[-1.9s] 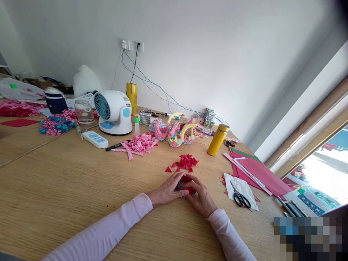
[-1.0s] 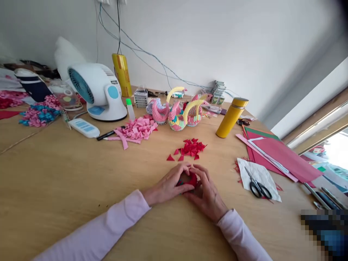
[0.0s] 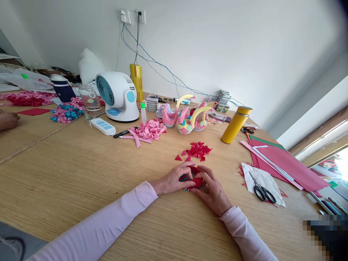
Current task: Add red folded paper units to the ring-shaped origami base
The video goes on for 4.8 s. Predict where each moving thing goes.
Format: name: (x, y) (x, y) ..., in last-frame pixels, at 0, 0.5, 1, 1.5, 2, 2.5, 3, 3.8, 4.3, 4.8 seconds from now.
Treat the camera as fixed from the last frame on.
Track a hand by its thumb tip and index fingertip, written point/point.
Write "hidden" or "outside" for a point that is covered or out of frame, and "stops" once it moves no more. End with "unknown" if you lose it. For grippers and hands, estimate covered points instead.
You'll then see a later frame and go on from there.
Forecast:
left hand: (196, 184)/(192, 182) (196, 185)/(193, 184) (192, 187)/(193, 182) (194, 187)/(192, 182) (195, 186)/(193, 182) (195, 186)/(192, 184) (195, 186)/(196, 164) (191, 169)/(195, 166) (190, 169)/(194, 169) (197, 177)/(198, 169)
right hand: (193, 187)/(194, 179) (193, 188)/(193, 180) (193, 188)/(194, 180) (192, 188)/(193, 180) (195, 188)/(196, 177) (194, 189)/(195, 178) (196, 186)/(197, 168) (194, 188)/(195, 171) (194, 188)/(195, 171) (203, 176)/(202, 165)

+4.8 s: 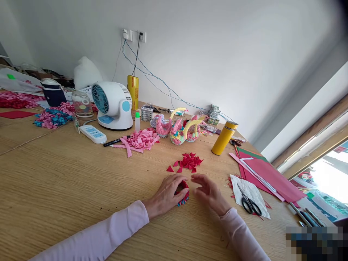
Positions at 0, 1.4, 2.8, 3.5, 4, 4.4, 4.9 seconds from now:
left hand: (188, 190)/(189, 181) (192, 188)/(190, 190) (193, 190)/(193, 189) (193, 190)/(195, 187) (193, 189)/(193, 189) stops
right hand: (194, 189)/(193, 178) (196, 188)/(193, 187) (197, 187)/(199, 187) stops

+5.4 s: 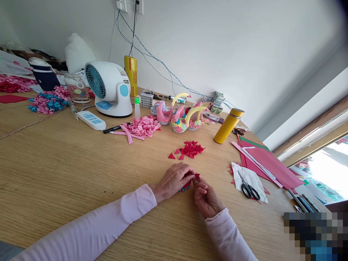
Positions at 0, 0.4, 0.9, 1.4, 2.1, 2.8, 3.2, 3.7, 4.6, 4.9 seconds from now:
red and blue origami ring: (186, 183) (186, 183) (186, 184) (186, 183) (187, 182) (187, 182) (185, 179) (180, 176) (184, 174) (184, 174)
red folded paper unit: (197, 176) (196, 177) (196, 176) (195, 177) (195, 176) (195, 176) (197, 171) (188, 173) (186, 178) (187, 178)
left hand: (194, 176)/(193, 175) (194, 175)/(193, 175) (194, 175)/(193, 175) (193, 174)/(192, 175) (192, 174)/(193, 176) (191, 174)/(192, 175) (195, 180)/(192, 163) (184, 193)/(183, 164) (185, 185)/(189, 163) (186, 184)/(187, 174)
right hand: (197, 176)/(199, 175) (197, 177)/(199, 175) (197, 177)/(199, 176) (196, 176)/(198, 175) (196, 175)/(198, 176) (195, 175)/(198, 175) (200, 171)/(200, 170) (188, 175)/(187, 172) stops

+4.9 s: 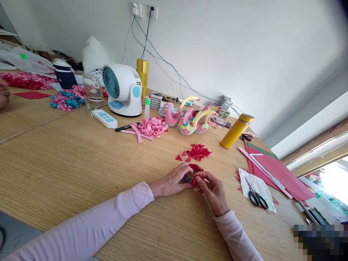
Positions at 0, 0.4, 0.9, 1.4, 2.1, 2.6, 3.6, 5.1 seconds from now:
left hand: (194, 186)/(195, 176) (194, 185)/(195, 179) (192, 184)/(194, 179) (192, 184)/(193, 179) (187, 184)/(192, 179) (187, 184)/(192, 178) (193, 188)/(194, 170) (193, 186)/(194, 179)

